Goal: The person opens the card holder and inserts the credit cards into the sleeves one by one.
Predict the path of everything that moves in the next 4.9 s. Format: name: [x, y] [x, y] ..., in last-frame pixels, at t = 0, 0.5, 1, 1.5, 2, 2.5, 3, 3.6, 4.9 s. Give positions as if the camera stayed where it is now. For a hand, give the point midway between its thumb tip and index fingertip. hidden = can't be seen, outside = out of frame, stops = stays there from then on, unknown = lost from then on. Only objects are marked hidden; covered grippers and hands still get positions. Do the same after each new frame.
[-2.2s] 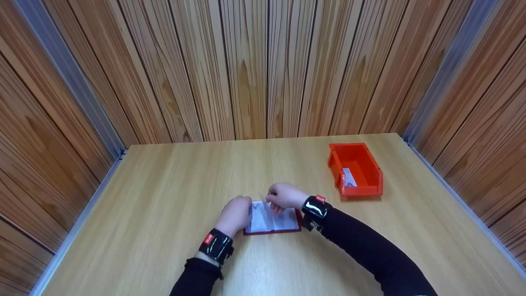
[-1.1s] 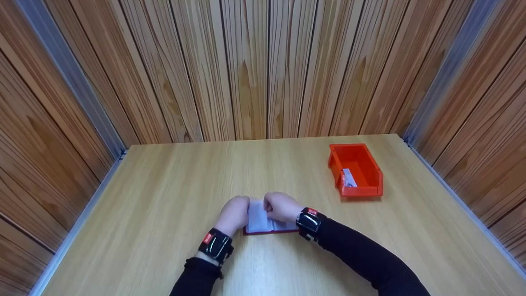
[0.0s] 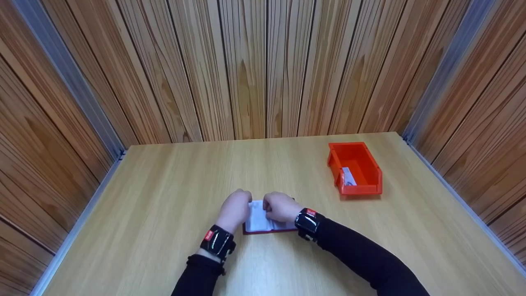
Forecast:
right hand: [270, 213] [271, 213] [271, 213] [271, 212] [278, 199] [303, 180] [322, 169] [344, 163] [352, 171]

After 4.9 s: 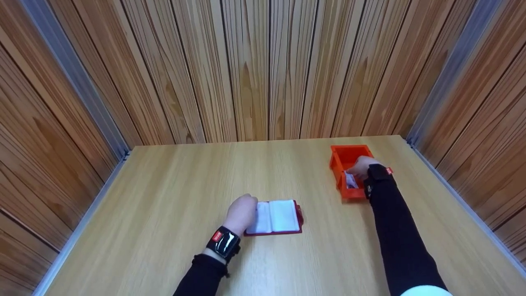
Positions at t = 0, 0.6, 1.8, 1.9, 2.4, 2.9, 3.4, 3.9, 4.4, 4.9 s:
white printed credit card: [351, 180] [350, 180] [350, 178] [350, 177] [349, 174] [349, 173] [350, 171] [353, 165] [356, 160] [348, 152]
right hand: [355, 174] [354, 177] [353, 176] [353, 176] [355, 178] [359, 175] [364, 170] [367, 164] [368, 159] [359, 150]

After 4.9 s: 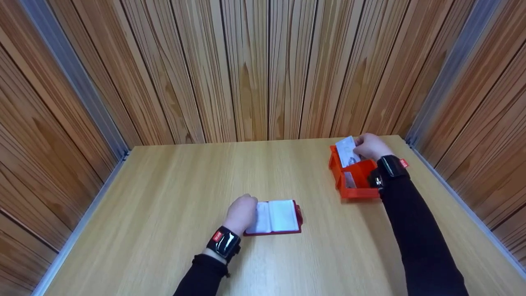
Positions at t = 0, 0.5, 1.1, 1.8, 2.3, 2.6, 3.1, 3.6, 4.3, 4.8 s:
white printed credit card: [348, 152] [331, 155] [311, 165] [296, 181] [287, 194] [284, 199] [278, 209] [277, 212] [271, 214] [268, 214]
right hand: [358, 150] [342, 153] [321, 164] [306, 179] [297, 191] [293, 196] [287, 204] [284, 207] [282, 210] [278, 211]

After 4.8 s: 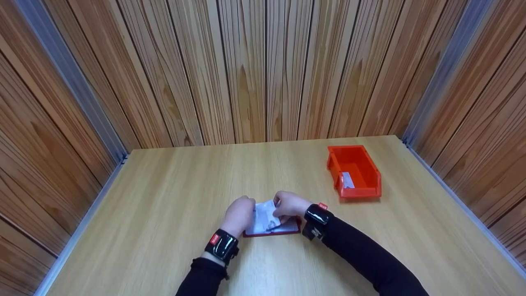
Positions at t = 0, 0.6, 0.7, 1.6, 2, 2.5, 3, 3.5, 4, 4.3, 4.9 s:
right hand: [278, 212] [274, 211] [273, 212] [270, 213] [269, 211] [269, 211] [269, 211] [269, 211] [270, 210] [272, 205] [280, 199]

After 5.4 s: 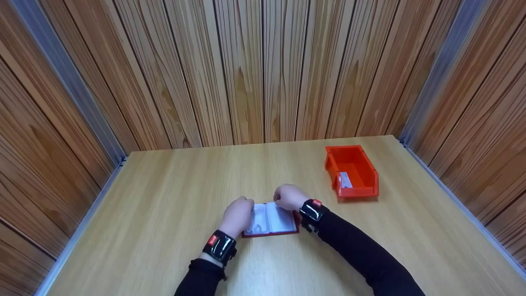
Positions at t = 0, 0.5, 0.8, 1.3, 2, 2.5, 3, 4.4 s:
right hand: [282, 204] [282, 204] [282, 205] [282, 203] [283, 204] [276, 204] [271, 203] [268, 212]

